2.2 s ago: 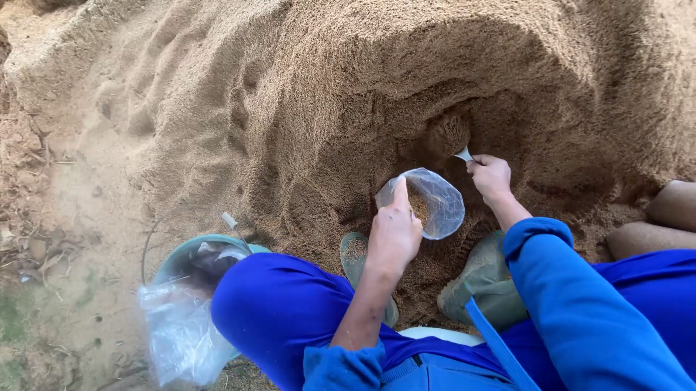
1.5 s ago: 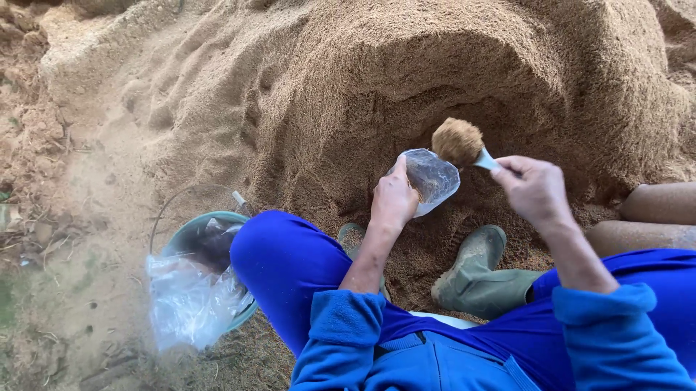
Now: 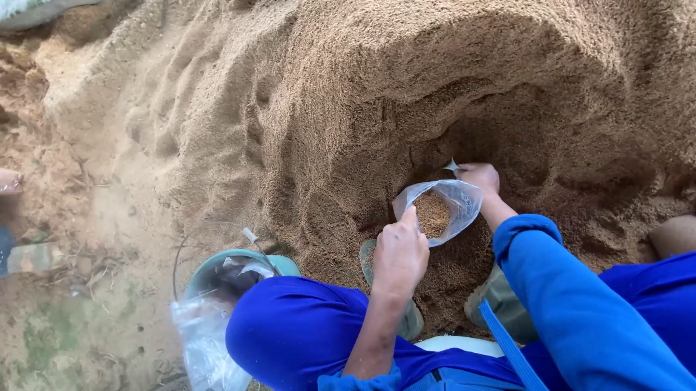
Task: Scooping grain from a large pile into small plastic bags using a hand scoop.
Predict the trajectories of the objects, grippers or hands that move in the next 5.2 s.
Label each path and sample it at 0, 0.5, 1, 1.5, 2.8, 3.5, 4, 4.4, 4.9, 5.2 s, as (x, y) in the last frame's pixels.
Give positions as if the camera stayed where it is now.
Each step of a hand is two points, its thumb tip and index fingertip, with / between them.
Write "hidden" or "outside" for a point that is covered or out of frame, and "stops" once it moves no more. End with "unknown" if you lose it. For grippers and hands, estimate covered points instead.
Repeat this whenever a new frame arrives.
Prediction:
clear plastic bag with grain: (437, 211) (444, 217) (451, 221) (448, 220) (445, 214) (448, 216) (453, 221) (452, 217) (447, 219) (444, 218)
white plastic scoop: (450, 165) (481, 148) (493, 181) (512, 157) (519, 149) (522, 158) (479, 191) (533, 184) (501, 161) (495, 155)
left hand: (411, 235)/(410, 213) (417, 234)/(410, 201) (430, 233)/(413, 192) (426, 233)/(412, 191) (423, 228)/(399, 188) (418, 223)/(402, 188) (422, 227)/(408, 194) (424, 230)/(410, 202) (421, 233)/(408, 210) (423, 231)/(412, 208)
right hand: (460, 172)/(460, 167) (497, 162)/(499, 154) (526, 198)/(520, 189) (541, 180)/(541, 175) (523, 155)/(523, 149) (551, 180)/(543, 172) (521, 210)/(517, 213) (558, 203)/(548, 197) (514, 170)/(508, 165) (502, 169)/(505, 159)

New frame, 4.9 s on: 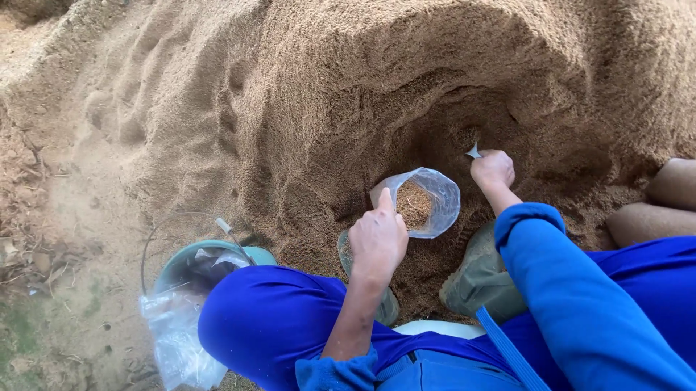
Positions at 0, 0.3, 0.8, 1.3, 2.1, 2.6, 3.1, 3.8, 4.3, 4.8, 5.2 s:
clear plastic bag with grain: (420, 202) (417, 201) (423, 202) (424, 203) (424, 237) (346, 276) (283, 216) (279, 228) (264, 215) (298, 230) (332, 215)
white plastic scoop: (472, 150) (467, 144) (485, 133) (434, 195) (452, 161) (384, 242) (359, 199) (348, 229) (369, 158) (352, 200) (390, 166)
left hand: (395, 216)/(383, 194) (397, 214)/(387, 192) (393, 208)/(386, 192) (395, 206)/(388, 187) (388, 236)/(392, 214) (302, 275)/(304, 243) (261, 247)/(251, 213) (236, 266)/(202, 231) (225, 263)/(187, 235) (254, 259)/(217, 219) (294, 239)/(270, 197)
right hand: (484, 158)/(478, 154) (473, 157)/(476, 148) (511, 158)/(506, 143) (473, 210)/(467, 210) (470, 178)/(467, 174) (395, 247)/(395, 245) (373, 206)/(376, 207) (354, 234)/(357, 237) (387, 155)/(384, 164) (358, 203)/(362, 210) (405, 172)/(409, 175)

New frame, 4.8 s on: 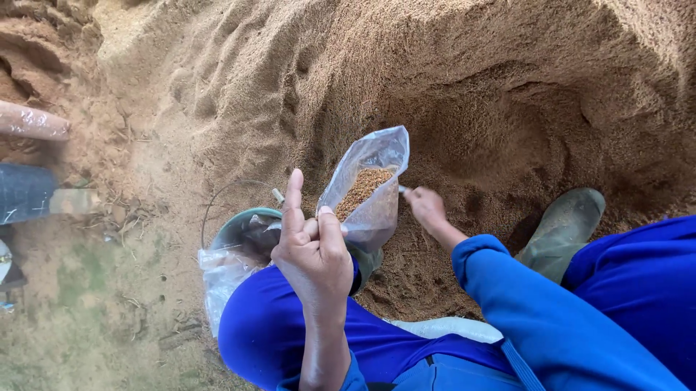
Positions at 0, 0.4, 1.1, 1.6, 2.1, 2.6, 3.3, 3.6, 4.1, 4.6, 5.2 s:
clear plastic bag with grain: (367, 191) (397, 184) (444, 191) (454, 190) (454, 190) (452, 199) (445, 191) (439, 194) (441, 194) (447, 201) (443, 201)
white plastic scoop: (402, 189) (445, 160) (478, 161) (494, 163) (504, 134) (475, 185) (455, 181) (445, 184) (444, 185) (474, 158) (518, 175)
left hand: (323, 213)/(296, 171) (358, 203)/(341, 161) (413, 209)/(400, 190) (420, 192)/(414, 197) (418, 179)/(416, 187) (418, 180)/(417, 188) (422, 209)/(423, 206) (409, 203)/(407, 201) (412, 204)/(410, 203) (436, 208)/(413, 215) (447, 227)/(452, 241)
right hand: (409, 192)/(412, 200) (460, 167)/(463, 172) (482, 165)/(483, 165) (492, 167)/(491, 166) (530, 157)/(526, 150) (507, 195)/(504, 190) (485, 189)/(483, 193) (474, 192)/(473, 199) (477, 192)/(473, 198) (522, 176)/(517, 176) (536, 191)/(530, 200)

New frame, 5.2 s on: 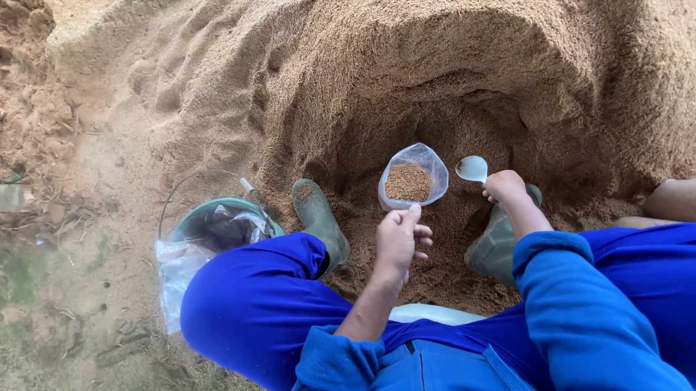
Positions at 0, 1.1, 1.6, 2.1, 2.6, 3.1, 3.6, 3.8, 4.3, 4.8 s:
white plastic scoop: (474, 171) (471, 132) (446, 157) (483, 141) (463, 181) (450, 163) (471, 128) (474, 134) (450, 137) (511, 179)
left hand: (417, 203)/(420, 217) (409, 206)/(416, 214) (410, 206)/(415, 215) (412, 207)/(416, 216) (388, 189)/(394, 206) (398, 189)/(403, 203) (403, 190)/(407, 194) stops
right hand: (489, 184)/(485, 193) (483, 149)/(481, 147) (479, 175)/(471, 175) (502, 164)/(499, 165) (478, 191)/(473, 192) (453, 168)/(453, 167) (492, 152)/(487, 147) (499, 159)/(493, 151) (480, 160)/(481, 158) (518, 194)/(519, 197)

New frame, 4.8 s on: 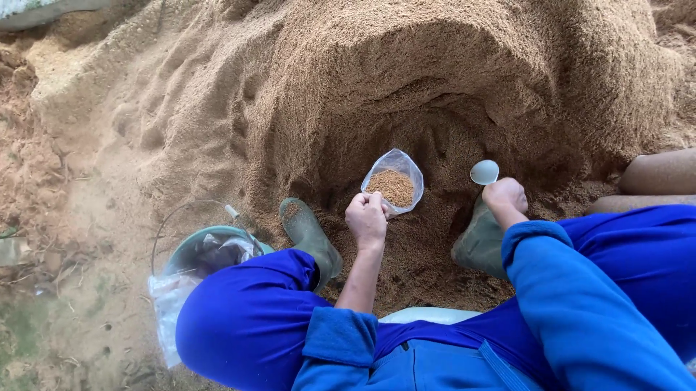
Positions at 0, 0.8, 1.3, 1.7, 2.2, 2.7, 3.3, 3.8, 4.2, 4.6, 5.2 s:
white plastic scoop: (486, 174) (446, 149) (450, 128) (428, 155) (402, 177) (393, 178) (394, 171) (389, 176) (390, 182) (391, 206) (396, 172)
left hand: (379, 196)/(382, 199) (366, 192)/(368, 205) (374, 197)/(379, 201) (371, 192)/(375, 198) (380, 201)/(384, 209) (376, 202)/(383, 209) (379, 208)/(384, 217) stops
right hand: (494, 187)/(497, 190) (452, 156)/(452, 153) (470, 148)/(467, 141) (457, 173)/(450, 167) (432, 187)/(437, 197) (417, 184)/(420, 191) (417, 175)/(419, 182) (415, 181)/(417, 188) (409, 182)/(414, 188) (401, 197)/(407, 207) (419, 174)/(425, 181)

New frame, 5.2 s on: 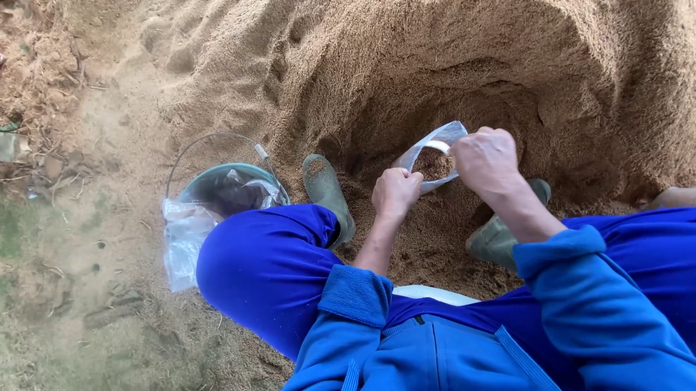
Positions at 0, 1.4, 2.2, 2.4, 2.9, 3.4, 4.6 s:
clear plastic bag with grain: (431, 157) (439, 162) (439, 157) (437, 160) (435, 164) (436, 167) (443, 175)
white plastic scoop: (440, 147) (491, 148) (465, 138) (468, 129) (486, 124) (456, 159) (456, 164)
left hand: (415, 182)/(418, 187) (412, 164)/(406, 170) (410, 157)/(411, 167) (408, 157)/(408, 164) (407, 159)/(405, 166) (407, 157)/(407, 163) (420, 183)/(413, 186)
right hand: (465, 153)/(468, 162) (509, 159)/(507, 152) (470, 145)/(469, 143) (478, 144)/(476, 141) (510, 146)/(507, 134) (495, 176)/(480, 172) (482, 172)/(475, 180)

